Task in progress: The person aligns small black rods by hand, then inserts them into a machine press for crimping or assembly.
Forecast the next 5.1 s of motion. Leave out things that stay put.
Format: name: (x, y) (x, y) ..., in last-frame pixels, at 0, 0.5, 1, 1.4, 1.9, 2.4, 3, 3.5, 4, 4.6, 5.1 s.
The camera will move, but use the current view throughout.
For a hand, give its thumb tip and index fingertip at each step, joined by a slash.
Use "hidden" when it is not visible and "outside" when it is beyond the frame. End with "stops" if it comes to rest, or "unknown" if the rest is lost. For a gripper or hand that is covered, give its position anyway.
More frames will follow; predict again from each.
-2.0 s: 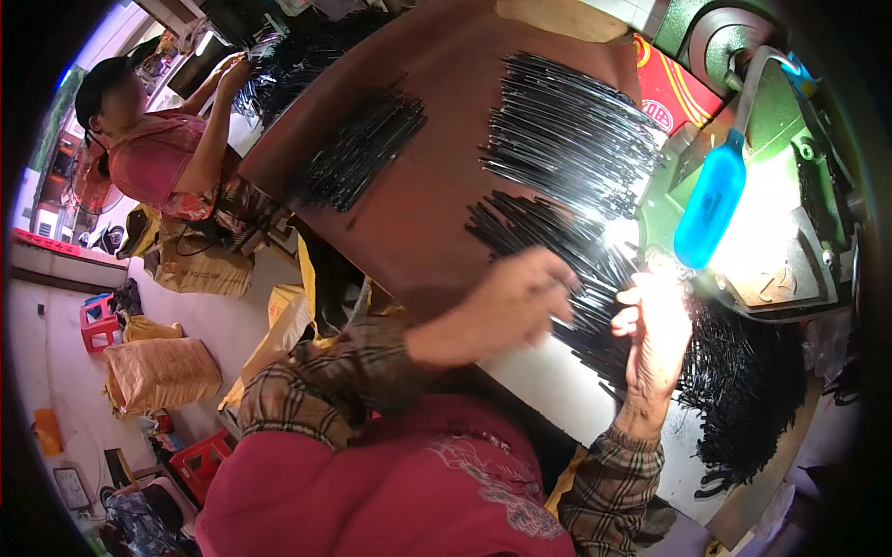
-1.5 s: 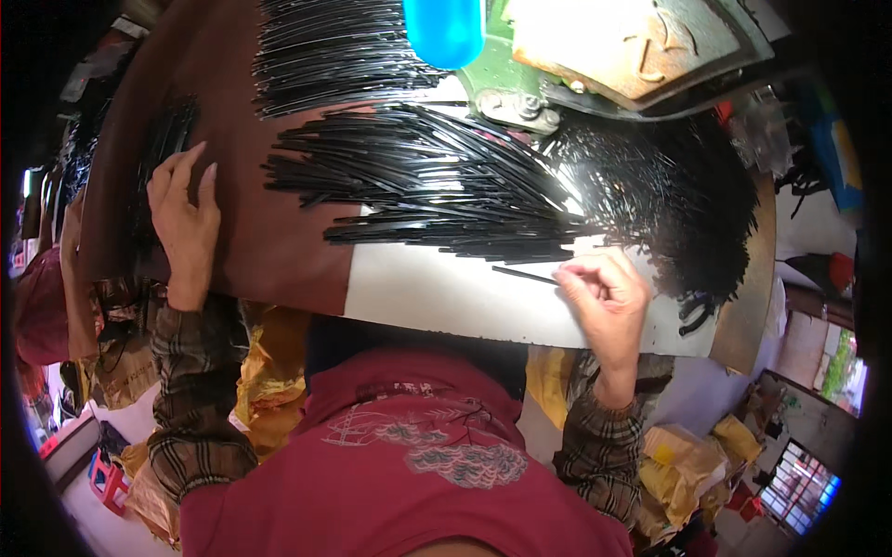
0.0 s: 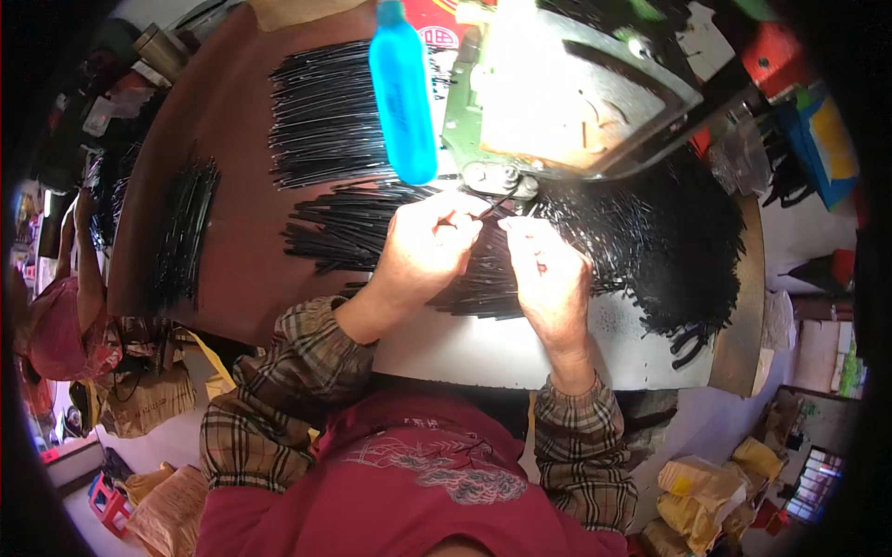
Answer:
short black rod: (485, 213) (475, 207) (490, 184) (490, 182) (498, 183) (521, 223) (537, 233) (547, 245) (544, 238) (545, 237) (544, 230)
long black hinged rib: hidden hidden hidden hidden hidden hidden hidden (361, 154) (488, 188) stops
left hand: (477, 226)/(486, 215) (467, 220)/(474, 200) (475, 196)/(482, 181) (477, 202)/(491, 166) (473, 204)/(494, 172) (502, 195)/(514, 194) (486, 235)/(482, 238) (388, 148)/(390, 144) (478, 193)/(480, 190) (482, 200)/(481, 190) (475, 206)/(477, 193)
right hand: (522, 238)/(517, 224) (527, 230)/(521, 219) (527, 201)/(523, 192) (532, 192)/(527, 185) (532, 195)/(526, 187) (544, 223)/(545, 204) (521, 227)/(514, 216) (526, 228)/(517, 216) (520, 223)/(507, 210) (519, 222)/(508, 211) (517, 215)/(506, 204)

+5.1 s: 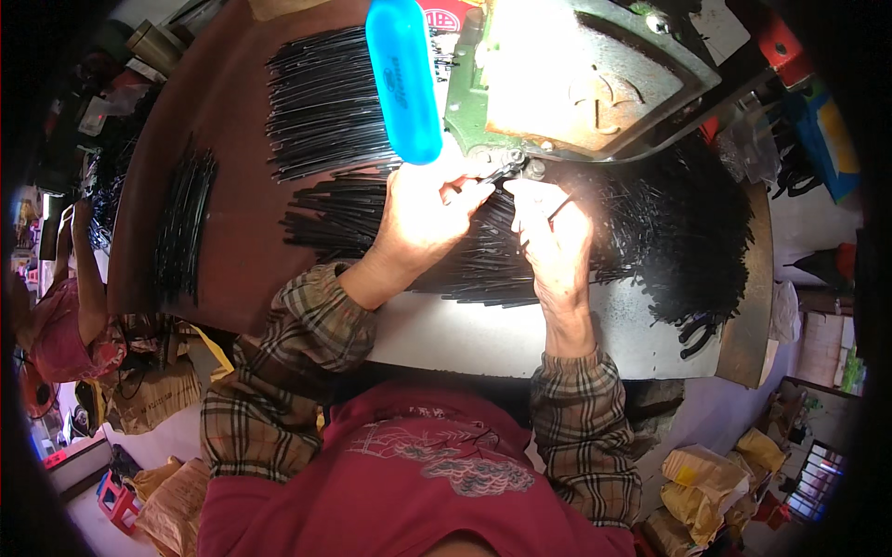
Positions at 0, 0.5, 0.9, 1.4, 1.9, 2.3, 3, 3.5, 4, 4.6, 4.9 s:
short black rod: (552, 216) (550, 209) (530, 228) (532, 226) (534, 197) (539, 184) (538, 180) hidden hidden hidden hidden
long black hinged rib: (491, 177) (499, 172) (436, 214) (439, 214) (472, 167) (494, 176) (492, 169) (511, 155) (508, 152) stops
left hand: (481, 192)/(482, 178) (489, 180)/(499, 158) (491, 198)/(503, 169) (489, 200)/(500, 169) (455, 176)/(460, 172) (485, 162)/(471, 173) (482, 161)/(471, 168) (496, 142)/(499, 152) (501, 142)/(498, 154) (480, 127)/(478, 154) (478, 124)/(482, 153)
right hand: (524, 201)/(513, 189) (530, 188)/(519, 178) (535, 184)/(521, 178) (535, 186)/(521, 183) (558, 175)/(546, 181) (557, 181)/(551, 184) (559, 176)/(555, 179) (574, 166)/(572, 166) stops

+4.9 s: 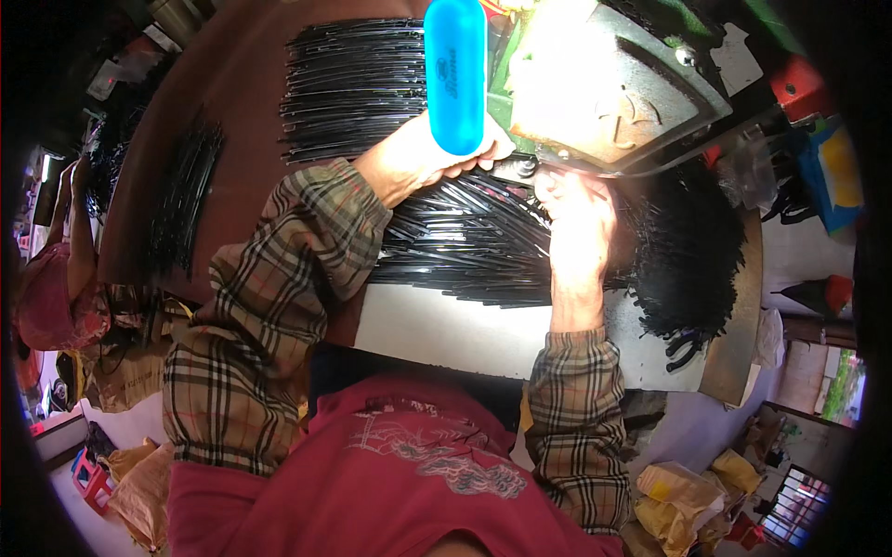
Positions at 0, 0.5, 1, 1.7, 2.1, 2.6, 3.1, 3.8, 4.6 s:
long black hinged rib: (513, 157) (530, 156) (475, 298) (467, 274) (484, 270) (467, 264) (473, 257) (472, 251) (473, 241)
left hand: (495, 126)/(494, 155) (496, 133)/(500, 155) (466, 270)/(483, 268) (505, 258)/(509, 216) (519, 246)/(522, 215) (506, 218)/(506, 194) (517, 220)/(521, 194) (524, 212)/(524, 196) (516, 204)/(525, 188)
right hand: (579, 177)/(575, 174) (575, 185)/(574, 178) (567, 336)/(569, 331) (659, 316)/(664, 308) (665, 305)/(667, 303) (526, 236)/(521, 232) (531, 201)/(522, 196) (527, 196)/(520, 196) (545, 177)/(529, 180)

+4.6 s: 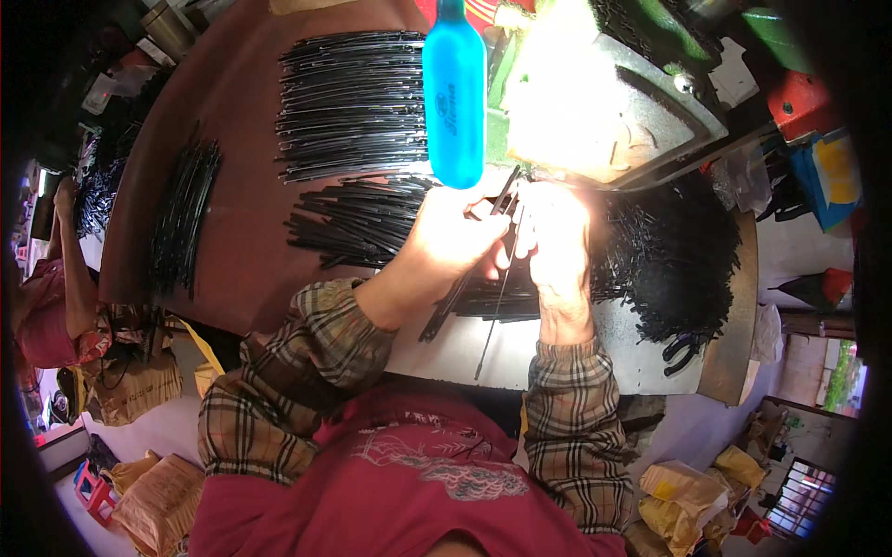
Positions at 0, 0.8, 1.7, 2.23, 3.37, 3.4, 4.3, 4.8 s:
long black hinged rib: (471, 259) (479, 235) (484, 234) (485, 252) (282, 214) (252, 190) (219, 220) (219, 220)
thin black wire rod: (500, 285) (482, 273) (484, 277) (507, 290) hidden hidden hidden hidden
short black rod: hidden hidden hidden hidden hidden hidden (550, 341) (529, 324)
left hand: (512, 221)/(521, 204) (486, 260)/(489, 254) (498, 254)/(504, 252) (500, 247)/(513, 256) (309, 221)/(315, 198) (263, 215)/(265, 192) (369, 296)/(382, 280) (449, 340)/(454, 333)
right hand: (540, 193)/(525, 195) (521, 209)/(511, 199) (538, 199)/(527, 191) (549, 202)/(526, 195) (543, 205)/(524, 201) (540, 207)/(522, 201) (452, 315)/(464, 299) (553, 336)/(565, 335)

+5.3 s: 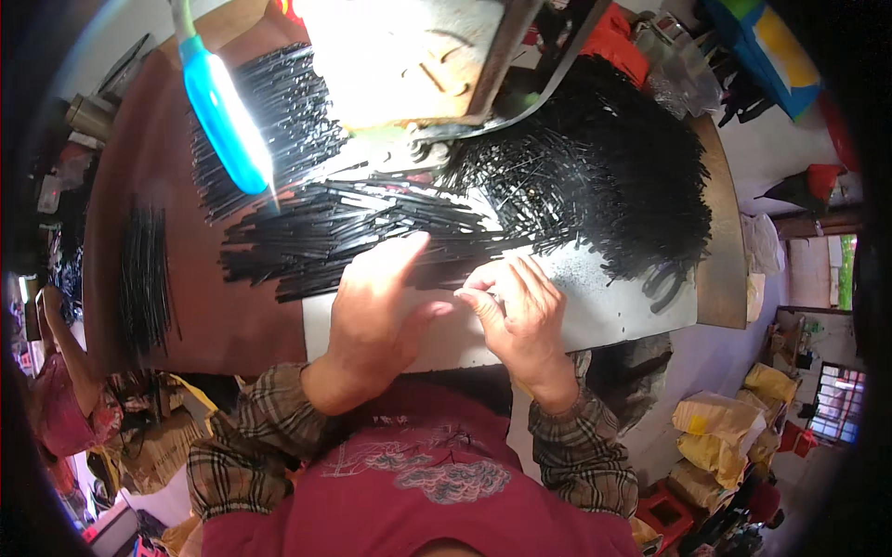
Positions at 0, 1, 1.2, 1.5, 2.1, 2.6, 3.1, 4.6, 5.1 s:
short black rod: (453, 291) (402, 265) (399, 265) (408, 265) (405, 251) (415, 212) (398, 175) (397, 181) (401, 157)
left hand: (427, 293)/(427, 251) (404, 278)/(408, 264) (399, 277)/(404, 264) (403, 276)/(409, 263) (395, 269)/(403, 254) (426, 218)/(429, 220) (390, 200)/(387, 182) (388, 198)/(390, 178) (394, 171)/(404, 142)
right hand: (466, 292)/(481, 287) (502, 180)/(508, 171) (503, 188)/(509, 176) (543, 215)/(544, 207) (585, 215)/(584, 214) (444, 207)/(443, 201) (432, 205)/(420, 192) (437, 188)/(431, 183) (447, 162)/(441, 157)

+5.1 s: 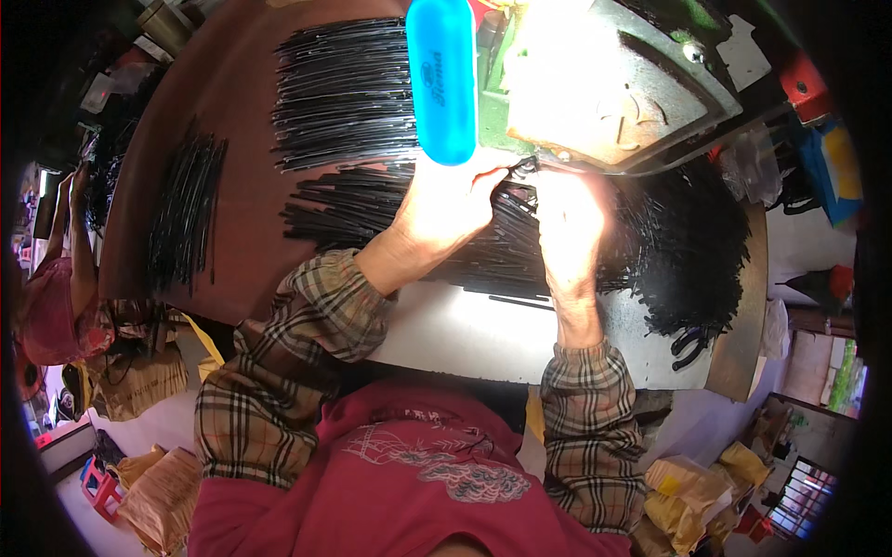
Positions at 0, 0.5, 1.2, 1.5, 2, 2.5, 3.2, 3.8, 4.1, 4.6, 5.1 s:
short black rod: (510, 168) (516, 174) (518, 167) (521, 168) (557, 233) (522, 240) (533, 254) (544, 230) (543, 233) (540, 231) (544, 221)
long black hinged rib: hidden hidden hidden hidden hidden hidden (374, 153) (490, 196) (484, 195) (484, 198) (495, 183)
left hand: (499, 180)/(518, 156) (493, 198)/(523, 159) (487, 191)/(519, 159) (491, 183)/(510, 166) (517, 194)/(528, 194) (497, 243)/(492, 237) (390, 145)/(392, 138) (482, 194)/(492, 182) (481, 188)/(490, 179) (483, 194)/(492, 184) (501, 192)/(502, 168)
right hand: (547, 186)/(541, 180) (551, 188)/(542, 178) (547, 185)/(539, 178) (549, 186)/(542, 179) (589, 253)/(585, 217) (542, 243)/(535, 233) (540, 229)/(531, 227) (529, 209)/(515, 202) (532, 205)/(518, 200) (531, 205)/(514, 195) (539, 197)/(522, 181)

